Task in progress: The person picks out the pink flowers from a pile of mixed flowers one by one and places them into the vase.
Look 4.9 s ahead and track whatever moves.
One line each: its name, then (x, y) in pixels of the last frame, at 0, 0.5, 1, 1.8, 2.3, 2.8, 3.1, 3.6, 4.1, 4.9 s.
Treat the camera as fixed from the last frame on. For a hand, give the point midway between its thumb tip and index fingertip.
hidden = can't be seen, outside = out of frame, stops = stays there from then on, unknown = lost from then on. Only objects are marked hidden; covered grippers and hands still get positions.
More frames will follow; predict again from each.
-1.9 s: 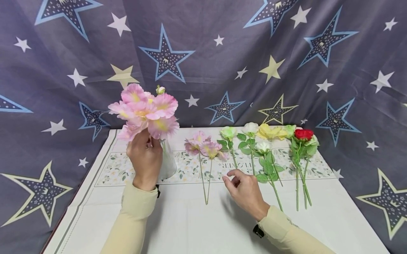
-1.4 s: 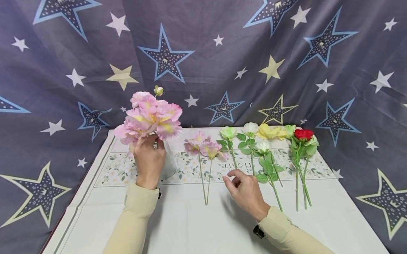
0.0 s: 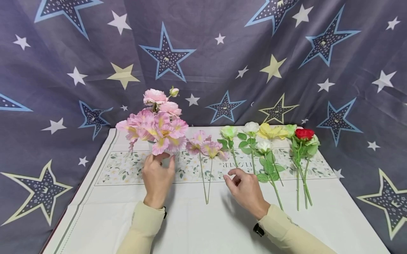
left hand: (167, 156) (177, 163) (185, 167) (186, 170) stops
right hand: (220, 175) (218, 174) (216, 171) (212, 167) (209, 170) (209, 175) (206, 176) (205, 179) (205, 179) (211, 177)

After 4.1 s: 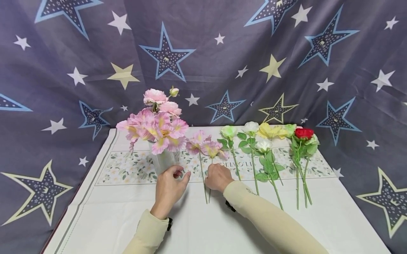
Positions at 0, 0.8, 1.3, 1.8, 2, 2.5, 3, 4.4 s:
pink and yellow iris flower: (212, 150) (211, 148) (214, 142) (218, 134) (218, 134) (220, 133) (220, 133) (211, 141)
left hand: (183, 171) (184, 171) (185, 171) (187, 171) (188, 172) (189, 173) (190, 173) (207, 171)
right hand: (205, 179) (211, 177) (216, 175) (220, 171) (218, 171) (218, 172) (218, 174) (214, 183)

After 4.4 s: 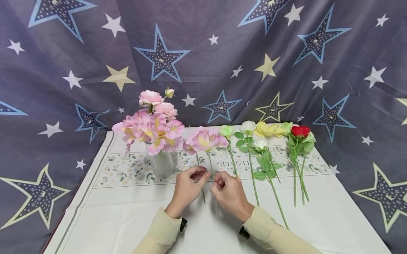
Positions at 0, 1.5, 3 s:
pink and yellow iris flower: (207, 141) (203, 148) (176, 149)
left hand: (204, 171) (203, 169) (177, 160)
right hand: (210, 183) (207, 184) (212, 172)

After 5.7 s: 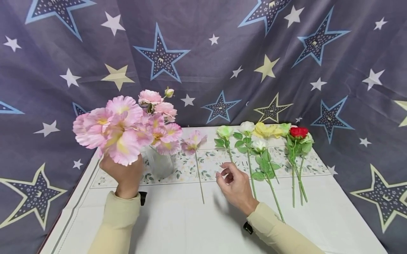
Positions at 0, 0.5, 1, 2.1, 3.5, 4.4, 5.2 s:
pink and yellow iris flower: hidden (129, 128) (141, 131) (143, 135) stops
right hand: (214, 170) (215, 170) (216, 171) (217, 170) (218, 169) (208, 167) (198, 170)

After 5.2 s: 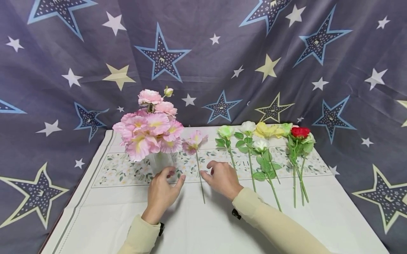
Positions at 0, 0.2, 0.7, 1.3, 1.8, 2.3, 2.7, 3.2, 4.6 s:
pink and yellow iris flower: (195, 142) (195, 142) (195, 142) (194, 142) (195, 142) (194, 143) (193, 143) (194, 133) (204, 116)
right hand: (199, 169) (198, 169) (197, 178) (198, 181) (199, 180) (202, 181) (205, 180) (204, 175) (206, 170)

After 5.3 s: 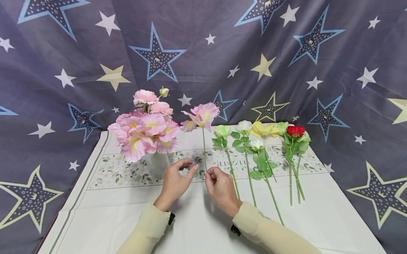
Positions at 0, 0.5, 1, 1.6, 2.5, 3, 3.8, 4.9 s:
pink and yellow iris flower: (201, 118) (200, 119) (198, 120) (200, 122) (151, 140) (111, 146) (64, 140) (55, 143)
left hand: (191, 163) (198, 157) (199, 157) (200, 157) (171, 153) (145, 150) (120, 138) (115, 136)

